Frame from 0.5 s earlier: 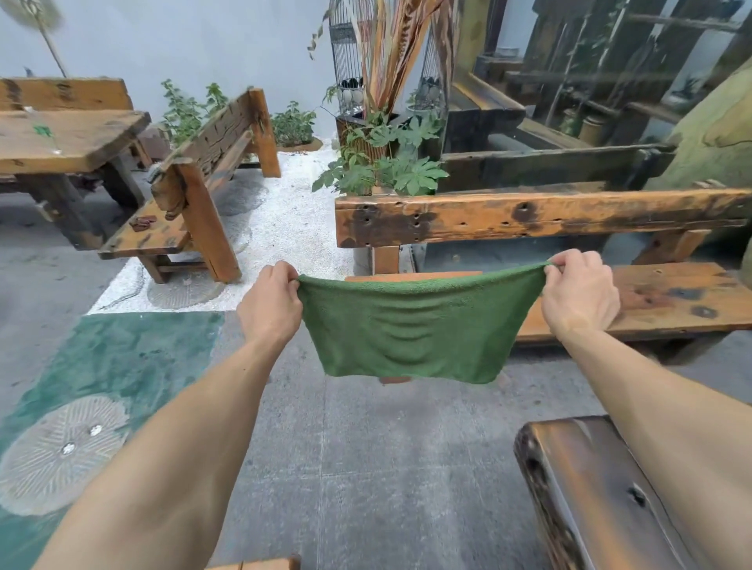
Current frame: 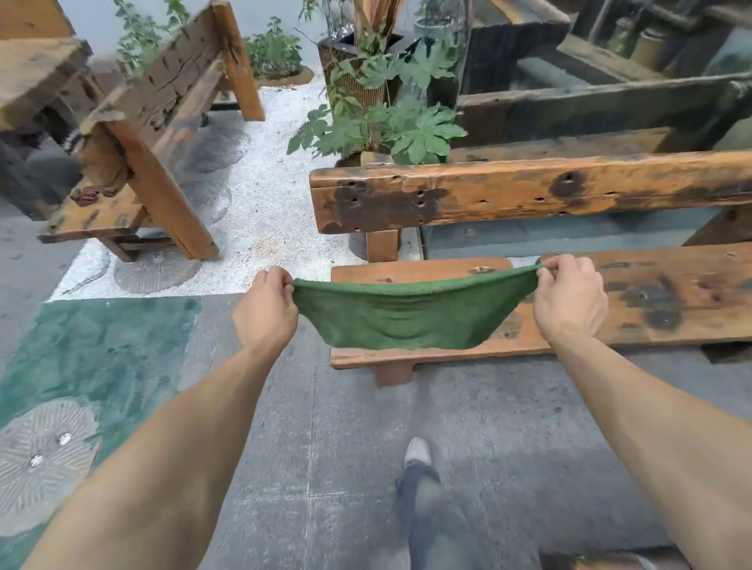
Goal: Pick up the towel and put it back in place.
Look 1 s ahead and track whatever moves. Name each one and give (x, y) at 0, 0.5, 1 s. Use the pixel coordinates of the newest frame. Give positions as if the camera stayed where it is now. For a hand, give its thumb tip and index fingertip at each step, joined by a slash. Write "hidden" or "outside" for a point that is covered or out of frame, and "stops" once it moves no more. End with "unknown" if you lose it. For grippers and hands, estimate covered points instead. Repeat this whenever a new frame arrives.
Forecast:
green towel: (409, 313) (402, 286) (391, 303)
left hand: (284, 280)/(287, 281) (315, 287)/(315, 290) (324, 285)/(322, 287)
right hand: (548, 266)/(550, 267) (496, 275)/(496, 275) (463, 281)/(465, 282)

